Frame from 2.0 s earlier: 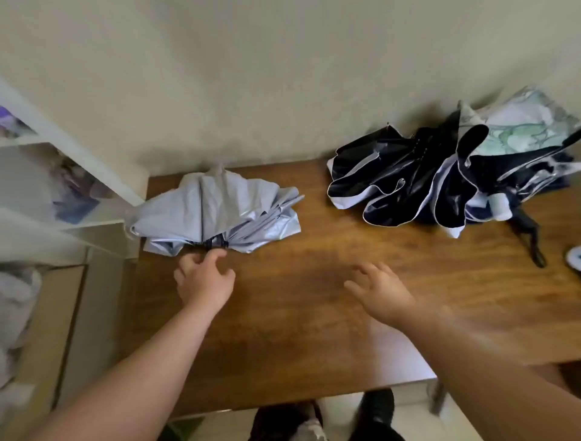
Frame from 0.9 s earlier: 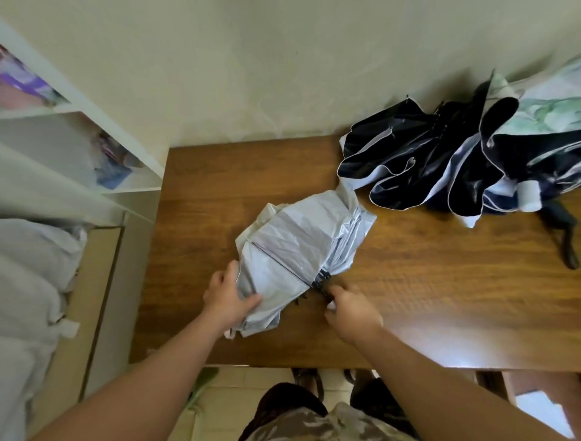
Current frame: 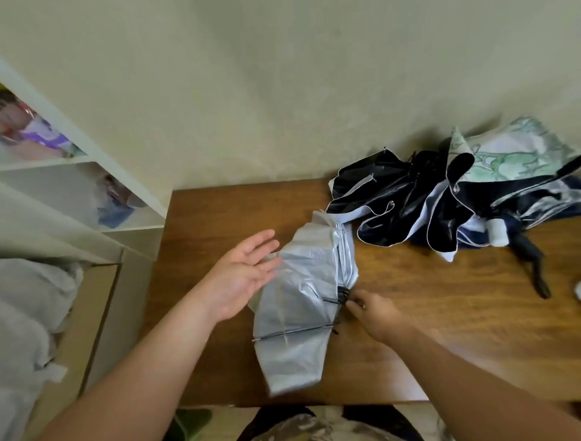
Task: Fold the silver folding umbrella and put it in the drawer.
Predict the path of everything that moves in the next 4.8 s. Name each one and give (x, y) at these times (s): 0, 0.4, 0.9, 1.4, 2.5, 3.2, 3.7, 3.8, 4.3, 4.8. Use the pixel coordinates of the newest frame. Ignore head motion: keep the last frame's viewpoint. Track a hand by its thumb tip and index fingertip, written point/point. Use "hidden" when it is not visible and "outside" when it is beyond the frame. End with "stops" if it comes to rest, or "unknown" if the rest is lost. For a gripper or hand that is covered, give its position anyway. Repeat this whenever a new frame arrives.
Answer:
silver folding umbrella: (301, 293) (291, 298) (278, 298) (256, 304) (274, 284) (279, 257) (275, 248) (275, 249) (274, 250) (274, 265)
left hand: (273, 277)/(277, 235) (270, 316)/(253, 271) (255, 299)/(261, 288) (241, 269)/(248, 267) (255, 329)/(253, 334) (252, 246)/(262, 242) (250, 283)/(248, 262) (252, 292)/(246, 263) (254, 262)/(257, 257) (256, 316)/(261, 319)
right hand: (348, 302)/(347, 304) (350, 322)/(343, 299) (342, 322)/(320, 285) (326, 338)/(292, 320) (332, 327)/(344, 292) (321, 345)/(314, 341) (301, 302)/(304, 276) (305, 298)/(308, 269) (289, 283)/(297, 258) (291, 333)/(296, 313)

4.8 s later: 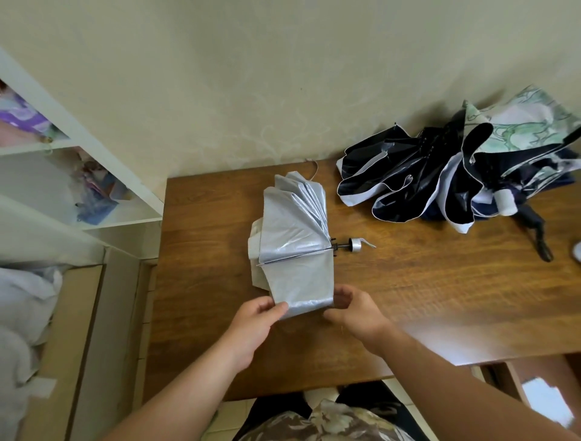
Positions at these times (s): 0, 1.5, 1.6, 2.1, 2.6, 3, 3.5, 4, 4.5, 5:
left hand: (287, 300)/(291, 304) (294, 341)/(285, 339) (285, 331)/(272, 328) (306, 308)/(299, 268) (293, 287)/(291, 260) (306, 359)/(310, 320) (294, 367)/(289, 329) (280, 289)/(276, 285) (275, 251)/(282, 248) (269, 249)/(268, 238)
right hand: (322, 315)/(323, 295) (328, 316)/(337, 311) (330, 316)/(337, 312) (316, 305)/(314, 267) (322, 307)/(314, 285) (328, 347)/(317, 316) (334, 351)/(335, 316) (327, 336)/(319, 312) (334, 289)/(327, 280) (314, 234)/(316, 230)

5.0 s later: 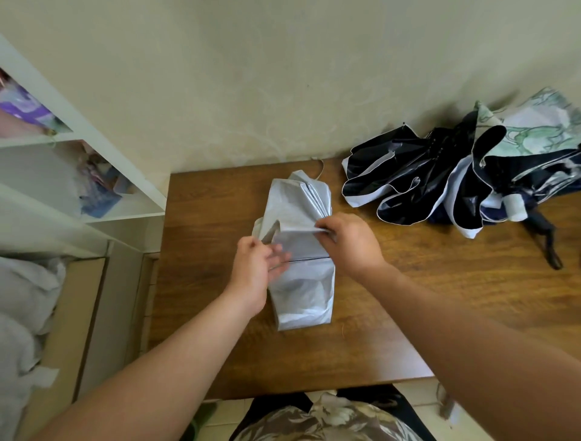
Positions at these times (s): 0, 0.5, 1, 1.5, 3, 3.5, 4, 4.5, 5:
left hand: (271, 249)/(270, 238) (300, 358)/(306, 317) (282, 303)/(270, 301) (279, 307)/(286, 294) (289, 384)/(295, 349) (305, 288)/(307, 266) (303, 277)/(310, 246) (311, 290)/(310, 243) (305, 291)/(302, 254)
right hand: (317, 235)/(319, 231) (319, 267)/(319, 261) (311, 328)/(307, 321) (330, 342)/(318, 308) (318, 326)/(317, 318) (318, 344)/(314, 333) (325, 365)/(309, 327) (315, 272)/(314, 241) (316, 293)/(318, 242)

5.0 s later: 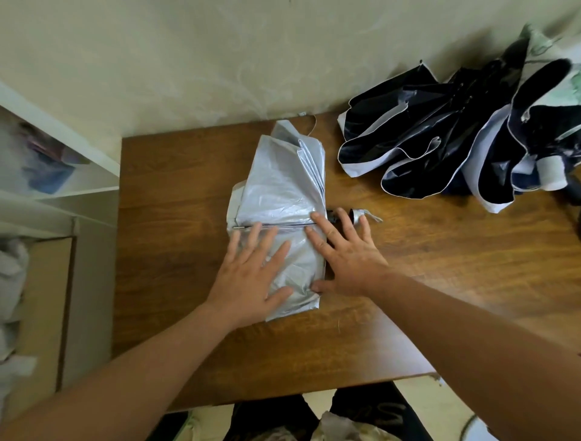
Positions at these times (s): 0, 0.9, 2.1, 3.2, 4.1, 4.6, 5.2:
silver folding umbrella: (281, 224) (282, 231) (284, 240) (285, 245) (282, 239) (282, 238) (284, 235)
left hand: (293, 285)/(290, 239) (256, 286)/(260, 267) (267, 203)/(263, 173) (265, 221)/(265, 211) (266, 316)/(275, 312) (267, 314)/(276, 308) (287, 323)/(275, 253)
right hand: (308, 285)/(309, 223) (310, 291)/(323, 246) (332, 226)/(336, 212) (315, 221)/(315, 214) (299, 333)/(313, 314) (309, 261)/(303, 245) (319, 306)/(316, 245)

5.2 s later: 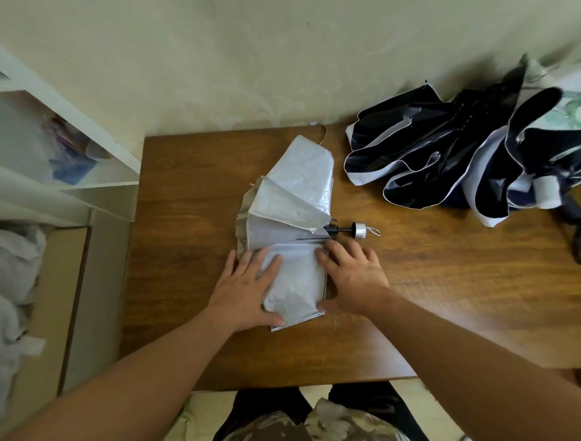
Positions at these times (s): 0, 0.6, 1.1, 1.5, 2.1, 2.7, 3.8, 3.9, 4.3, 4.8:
left hand: (287, 317)/(280, 251) (256, 279)/(250, 261) (270, 196)/(264, 154) (280, 230)/(275, 194) (264, 308)/(273, 306) (275, 307)/(283, 301) (275, 312)/(265, 250) (275, 313)/(264, 249) (284, 317)/(271, 253) (300, 310)/(301, 272)
right hand: (317, 304)/(319, 247) (315, 292)/(320, 249) (307, 223)/(321, 172) (320, 221)/(318, 218) (321, 316)/(315, 289) (304, 286)/(304, 279) (320, 301)/(323, 240) (320, 290)/(321, 240) (313, 292)/(326, 237) (316, 285)/(330, 241)

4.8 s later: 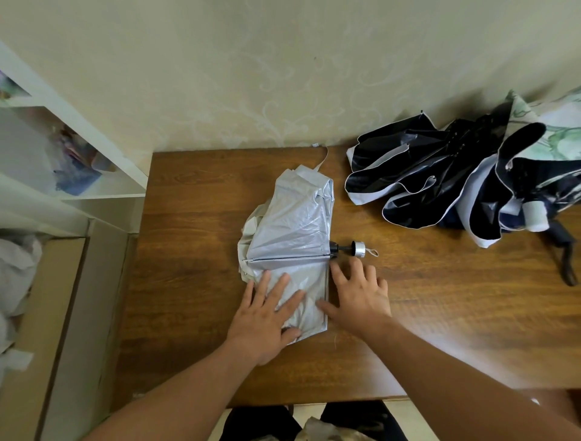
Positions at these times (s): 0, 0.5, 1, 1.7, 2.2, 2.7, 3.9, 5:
left hand: (301, 325)/(303, 287) (280, 328)/(281, 291) (297, 192)/(273, 159) (291, 223)/(295, 207) (284, 230)/(289, 212) (278, 229)/(281, 212) (274, 239)/(278, 235) (273, 236)/(275, 233)
right hand: (317, 301)/(331, 258) (311, 317)/(318, 270) (320, 292)/(319, 271) (326, 232)/(325, 227) (324, 236)/(328, 235) (331, 225)/(339, 233) (331, 245)/(342, 253) (334, 244)/(341, 231)

